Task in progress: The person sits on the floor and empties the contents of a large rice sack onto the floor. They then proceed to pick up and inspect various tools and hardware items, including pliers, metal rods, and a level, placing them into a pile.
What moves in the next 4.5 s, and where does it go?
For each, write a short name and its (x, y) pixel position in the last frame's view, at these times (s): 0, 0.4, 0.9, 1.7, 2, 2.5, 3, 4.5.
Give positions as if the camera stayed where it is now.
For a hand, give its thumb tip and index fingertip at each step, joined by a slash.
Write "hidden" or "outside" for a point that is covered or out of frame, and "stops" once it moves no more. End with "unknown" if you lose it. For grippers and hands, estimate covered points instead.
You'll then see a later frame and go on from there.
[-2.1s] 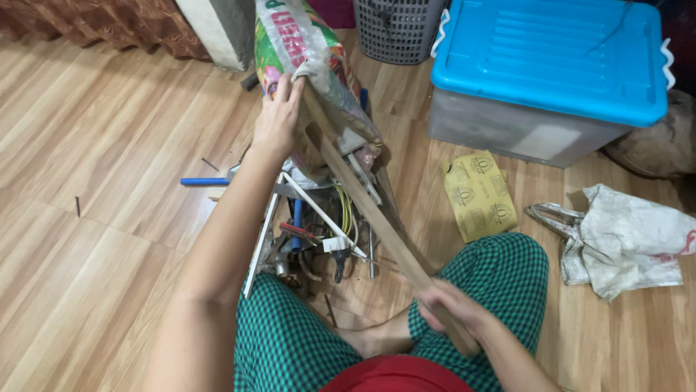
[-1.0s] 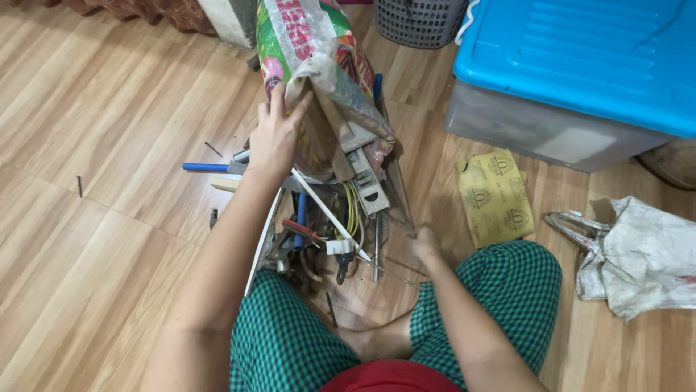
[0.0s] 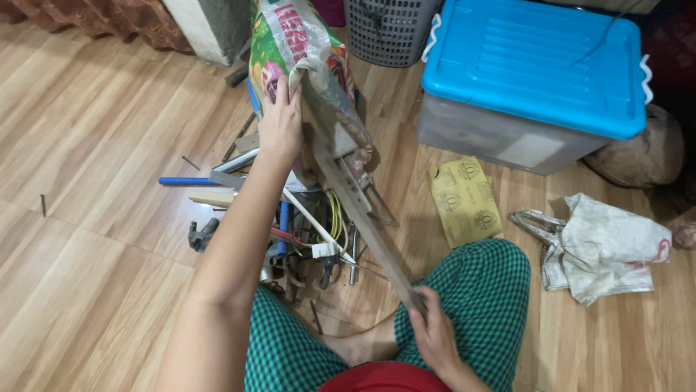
printed rice sack: (304, 65) (296, 61) (304, 69) (320, 71) (312, 70) (303, 80) (292, 98) (292, 98)
dark flat wooden slat: (364, 223) (335, 126) (341, 147) stops
bent white plastic strip: (287, 193) (287, 193) (287, 193) (287, 193) (287, 193) (287, 193) (264, 183) (520, 136)
try square: (228, 180) (228, 180) (228, 180) (228, 180) (228, 180) (228, 180) (251, 193) (336, 191)
left hand: (289, 122)/(297, 83) (288, 141)/(300, 92) (286, 127)/(298, 95) (285, 96)/(299, 48) (272, 109)/(285, 55) (263, 136)/(283, 98) (259, 201)/(250, 183) (333, 220)/(334, 214)
right hand: (414, 301)/(419, 283) (356, 167)/(359, 147) (360, 197)/(364, 200) (387, 195)/(385, 190) (382, 218)/(384, 202) (377, 221)/(376, 218) (308, 235)/(312, 209) (491, 201)/(485, 200)

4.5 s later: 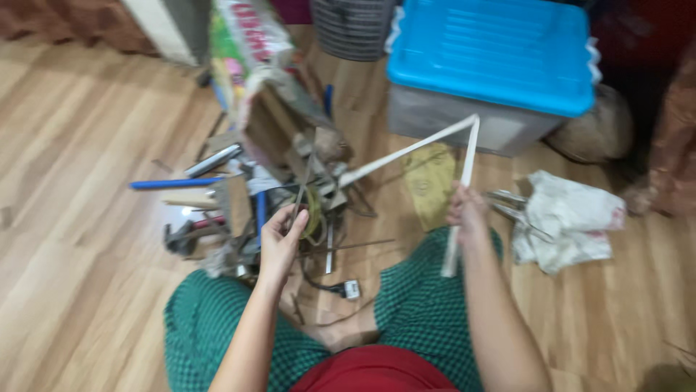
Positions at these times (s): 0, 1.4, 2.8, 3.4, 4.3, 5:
metal hand plane: (324, 180) (324, 180) (324, 180) (324, 180) (319, 181) (346, 135)
bent white plastic strip: (473, 121) (465, 186) stops
try square: (304, 185) (418, 191) (422, 187) stops
blue plastic pipe: (261, 212) (261, 212) (288, 275) (413, 173) (431, 183) (431, 183)
coil of yellow wire: (312, 216) (312, 216) (312, 216) (312, 216) (299, 218) (263, 270)
left hand: (305, 214)/(305, 208) (296, 254)/(281, 240) (330, 326)/(302, 298) (316, 287)/(289, 249) (318, 239)/(300, 223) (302, 235)/(279, 209)
right hand: (459, 187)/(453, 187) (438, 200)/(449, 193) (299, 275)/(298, 261) (384, 193)/(388, 195) (341, 193)/(335, 201) (373, 142)/(365, 151)

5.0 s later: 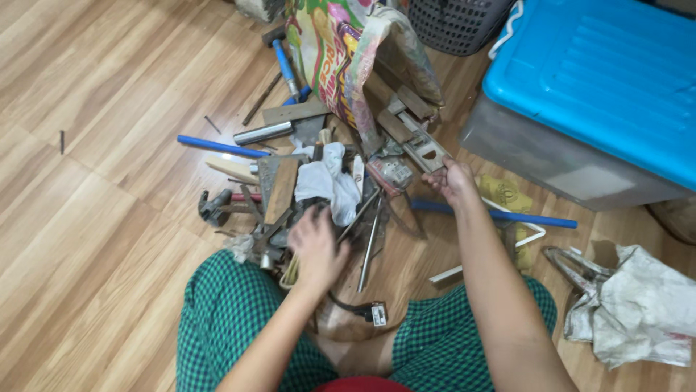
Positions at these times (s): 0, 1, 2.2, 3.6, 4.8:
metal hand plane: (421, 144) (408, 158) (396, 182) stops
white and red socket box: (391, 172) (368, 197) (406, 233) (415, 241) (523, 208)
white plastic bag: (328, 183) (328, 183) (328, 183) (328, 183) (343, 215)
left hand: (345, 245)/(328, 211) (348, 206)/(355, 197) (351, 236)/(339, 213) (377, 238)/(377, 225) (343, 232)/(346, 223)
right hand: (447, 156)/(434, 163) (426, 178)/(417, 181) (418, 252)/(437, 215) (437, 242)/(425, 222) (371, 235)/(372, 196)

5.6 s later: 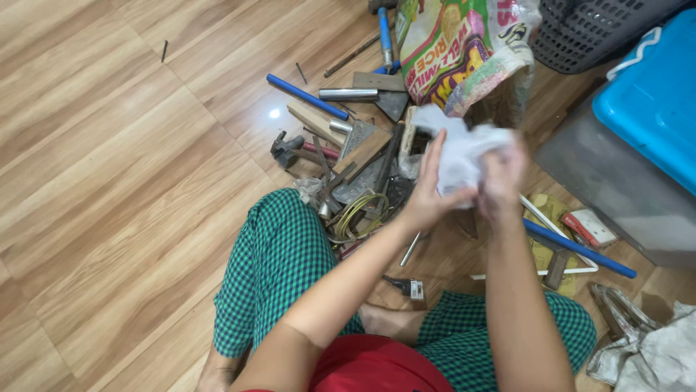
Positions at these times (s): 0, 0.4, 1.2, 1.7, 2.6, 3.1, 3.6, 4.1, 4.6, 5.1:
white plastic bag: (462, 152) (356, 102) (318, 158) (300, 155) (371, 76) (453, 45) (388, 52) (404, 175) (240, 154) (226, 194)
clear plastic wrapper: (410, 163) (410, 163) (419, 171) (449, 159) (387, 148) (448, 119) (458, 140) (463, 130) (518, 133) (495, 137)
crumpled translucent plastic scrap: (309, 191) hidden hidden hidden (377, 117) (452, 86) (436, 135) (424, 172) (255, 143) (238, 166)
left hand: (473, 194)/(444, 141) (351, 117)/(343, 100) (315, 175)/(322, 157) (292, 172)/(295, 154) (362, 105)/(363, 78) (433, 58)/(437, 34) (368, 58)/(373, 50) (401, 175)/(409, 141) (278, 161)/(264, 163) (382, 192)/(351, 139)
right hand: (481, 154)/(482, 135) (465, 154)/(464, 144) (441, 177)/(434, 175) (490, 147)/(503, 148) (421, 138)/(419, 129) (471, 128)/(470, 129) (449, 147)/(451, 136) (438, 138)/(425, 138) (500, 130)/(485, 131) (484, 138)/(468, 143)

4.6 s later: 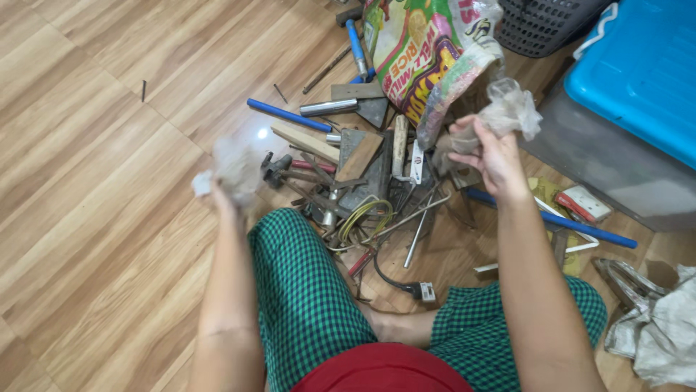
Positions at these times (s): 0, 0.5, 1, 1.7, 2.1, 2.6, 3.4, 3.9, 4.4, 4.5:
white plastic bag: (226, 176) (212, 224) stops
clear plastic wrapper: (495, 120) (473, 127) (467, 149) (475, 180) (442, 173) (421, 144) (436, 166) (437, 188) (434, 185) (438, 165)
crumpled translucent plastic scrap: (239, 163) (221, 192) stops
left hand: (265, 178)/(252, 181) (372, 194)/(334, 147) (416, 171)/(417, 180) (471, 186)/(472, 191) (432, 164)/(434, 160) (430, 132)/(430, 124) (419, 150)/(428, 175) (419, 174)/(416, 194) (398, 142)/(431, 168) (396, 135)/(437, 150)
right hand: (477, 120)/(463, 123) (463, 129)/(448, 136) (463, 181)/(457, 149) (466, 180)/(476, 163) (456, 182)/(457, 177) (412, 151)/(409, 164) (441, 166)/(447, 167) (433, 205)/(428, 187) (436, 195)/(444, 185) (435, 178)/(448, 170)

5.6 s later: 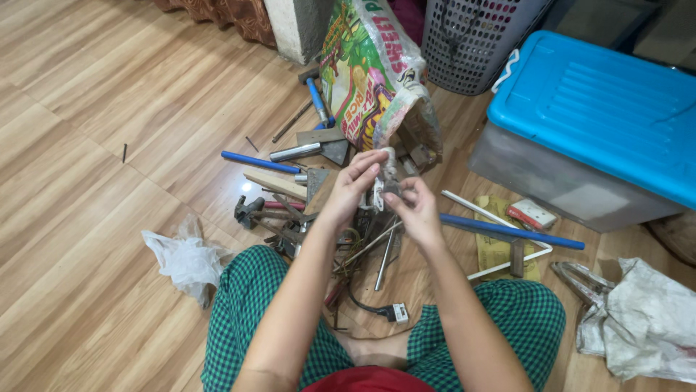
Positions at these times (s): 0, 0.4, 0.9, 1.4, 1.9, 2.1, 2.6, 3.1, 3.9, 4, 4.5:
clear plastic wrapper: (387, 180) (424, 220) (426, 226) (423, 229) (433, 242) (429, 262) hidden hidden (406, 242) stops
long thin red-handled tool: (335, 292) (335, 292) (335, 292) (335, 292) (343, 262) (350, 264) (364, 279) (379, 239) (442, 225) (458, 236) (484, 232)
left hand: (375, 166)/(382, 154) (320, 260)/(310, 259) (334, 314)/(320, 290) (332, 289)/(324, 274) (335, 275)/(331, 271) (342, 278)/(335, 276) (344, 294)/(345, 310) (357, 262)/(357, 271) (377, 251)/(375, 237) (378, 251)/(377, 238) (336, 242)/(331, 228)
right hand: (391, 192)/(400, 185) (419, 224)/(426, 223) (419, 236)/(425, 235) (419, 238)/(425, 238) (425, 249)/(430, 246) (419, 263)/(423, 262) (409, 236)/(404, 238) (390, 222)/(385, 216) (461, 219)/(462, 215) (480, 229)/(483, 225) (437, 224)/(438, 213)

